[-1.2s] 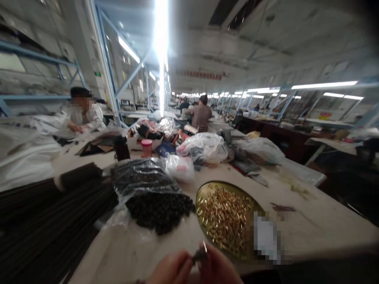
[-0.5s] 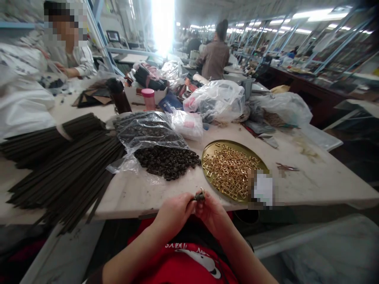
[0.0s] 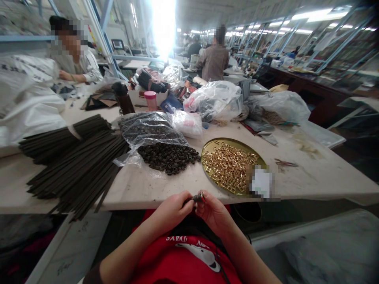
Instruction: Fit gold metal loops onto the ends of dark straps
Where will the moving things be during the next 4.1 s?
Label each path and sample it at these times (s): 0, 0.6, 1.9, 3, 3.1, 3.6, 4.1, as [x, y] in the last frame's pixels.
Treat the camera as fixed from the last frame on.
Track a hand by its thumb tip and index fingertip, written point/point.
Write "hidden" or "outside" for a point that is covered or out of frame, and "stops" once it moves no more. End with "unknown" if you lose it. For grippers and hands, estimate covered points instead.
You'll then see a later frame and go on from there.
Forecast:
dark strap: [195, 199] [201, 219] [186, 196] [187, 200] [187, 200] [188, 201] [187, 197]
gold metal buckle loop: [201, 195] [205, 214] [188, 196] [189, 199] [189, 199] [191, 200] [194, 199]
left hand: [194, 201]/[192, 210] [204, 224]/[204, 233] [189, 194]/[189, 200] [191, 198]/[190, 202] [191, 199]/[190, 203] [190, 200]/[190, 206] [183, 199]/[187, 202]
right hand: [204, 194]/[201, 197] [212, 221]/[209, 219] [189, 189]/[188, 193] [187, 197]/[189, 196] [188, 199]/[188, 196] [188, 199]/[188, 197] [193, 199]/[190, 195]

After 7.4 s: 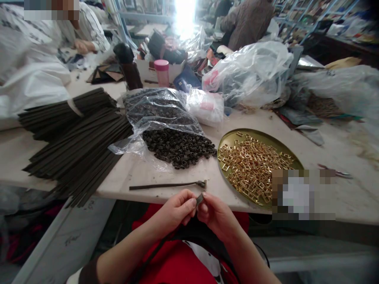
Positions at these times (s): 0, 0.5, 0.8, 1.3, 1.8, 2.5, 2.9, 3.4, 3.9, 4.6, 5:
dark strap: [197, 203] [195, 207] [192, 210] [194, 206] [194, 205] [194, 197] [197, 205] [196, 194] [190, 186] [208, 176] [205, 180]
small dark keeper ring: hidden hidden hidden hidden hidden hidden [204, 202] [197, 194] [191, 185] hidden hidden
left hand: [199, 199]/[198, 206] [198, 210]/[195, 213] [194, 216]/[196, 219] [189, 211]/[192, 214] [195, 209]/[192, 212] [185, 203]/[190, 206] [195, 210]/[192, 211] [199, 199]/[196, 199] [193, 188]/[191, 190] [210, 181]/[204, 185] [208, 187]/[201, 191]
right hand: [202, 193]/[204, 205] [201, 198]/[202, 210] [200, 200]/[200, 216] [194, 208]/[193, 210] [197, 204]/[198, 214] [199, 199]/[197, 207] [202, 203]/[204, 210] [200, 188]/[202, 188] [194, 190]/[191, 187] [221, 178]/[220, 178] [223, 156]/[223, 160]

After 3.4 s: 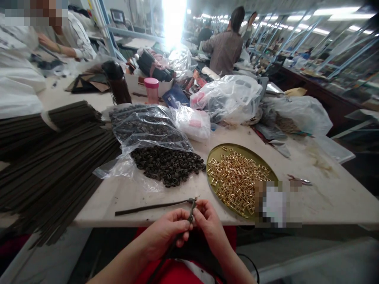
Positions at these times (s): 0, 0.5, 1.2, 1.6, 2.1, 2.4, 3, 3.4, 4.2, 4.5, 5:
dark strap: [191, 216] [184, 208] [201, 196] [199, 201] [193, 206] [184, 211] [190, 207] [189, 198] [191, 211] [203, 214] [196, 196]
small dark keeper ring: [192, 217] [185, 207] hidden hidden hidden hidden hidden hidden hidden hidden hidden
small dark keeper ring: hidden hidden hidden hidden hidden hidden [199, 168] [198, 182] [195, 212] [195, 219] hidden
left hand: [194, 224]/[191, 223] [187, 211]/[186, 212] [204, 203]/[198, 206] [203, 210]/[195, 213] [196, 216]/[188, 217] [184, 221]/[180, 222] [191, 217]/[185, 218] [190, 204]/[184, 208] [196, 222]/[196, 228] [193, 224]/[194, 202] [194, 207]/[195, 207]
right hand: [194, 209]/[196, 208] [188, 212]/[185, 209] [213, 196]/[212, 195] [213, 172]/[213, 175] [211, 178]/[215, 175] [214, 181]/[217, 180] [199, 172]/[201, 172] [198, 183]/[200, 187] [201, 215]/[201, 210] [199, 222]/[197, 215] [214, 182]/[214, 181]

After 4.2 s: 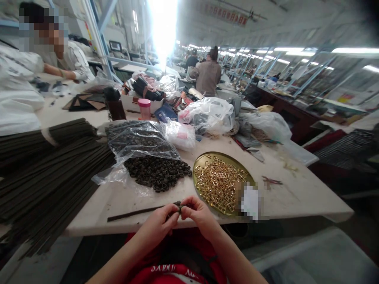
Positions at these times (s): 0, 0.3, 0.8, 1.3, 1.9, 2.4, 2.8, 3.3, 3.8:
dark strap: [176, 207] [187, 209] [181, 196] [182, 197] [175, 194] [175, 201] [176, 196] [173, 199] [175, 200]
gold metal buckle loop: hidden hidden hidden [193, 187] [178, 201] [184, 198] [179, 204] [178, 205] [177, 208]
left hand: [180, 214]/[181, 221] [178, 218]/[181, 202] [179, 204]/[181, 206] [180, 204]/[179, 211] [175, 201]/[175, 207] [171, 206]/[169, 214] [179, 203]/[176, 209] [177, 204]/[173, 212] [177, 208]/[173, 215]
right hand: [184, 208]/[185, 205] [182, 214]/[182, 211] [199, 185]/[200, 185] [194, 188]/[196, 189] [179, 205]/[180, 197] [189, 195]/[184, 190] [181, 202]/[182, 193] [180, 205]/[179, 198] [179, 207]/[179, 204]

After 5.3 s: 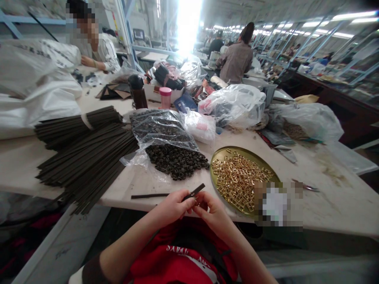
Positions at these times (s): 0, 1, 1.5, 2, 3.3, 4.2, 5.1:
gold metal buckle loop: [197, 201] [193, 199] [204, 193] [192, 201] [194, 196] [190, 189] [193, 192]
left hand: [197, 199]/[194, 205] [193, 199]/[190, 205] [193, 200]/[195, 207] [194, 209]/[198, 199] [192, 193]/[193, 206] [190, 192]/[190, 199] [191, 191]/[191, 202]
right hand: [193, 207]/[192, 200] [195, 205]/[187, 195] [207, 191]/[201, 185] [194, 200]/[192, 195] [200, 191]/[198, 196] [192, 190]/[192, 191] [197, 185]/[196, 193]

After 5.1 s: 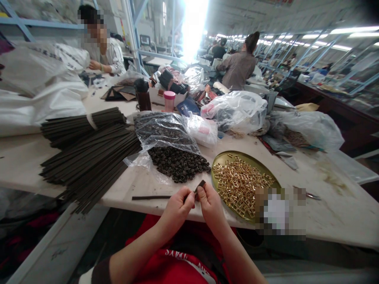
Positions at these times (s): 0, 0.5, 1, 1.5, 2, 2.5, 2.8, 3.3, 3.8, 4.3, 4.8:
dark strap: [198, 189] [197, 193] [194, 199] [194, 204] [190, 205] [188, 208] [189, 205] [189, 207] [189, 209] stops
gold metal buckle loop: [195, 194] [194, 194] [195, 194] [195, 196] [193, 197] [191, 202] [192, 200] [191, 203] [191, 207] stops
left hand: [193, 194]/[193, 204] [193, 193]/[192, 201] [191, 196]/[194, 201] [192, 197]/[195, 201] [189, 202]/[195, 193] [186, 208]/[189, 191] [185, 208]/[191, 198] [190, 207]/[192, 205] [190, 207]/[190, 207] [190, 209]/[190, 210] [190, 211]/[191, 211]
right hand: [199, 188]/[198, 196] [198, 195]/[194, 195] [198, 199]/[198, 197] [196, 199]/[196, 200] [192, 200]/[193, 197] [189, 206]/[192, 203] [192, 204]/[193, 201] [192, 206]/[191, 201] [191, 213]/[189, 210] [192, 212]/[195, 215] [193, 212]/[195, 216]

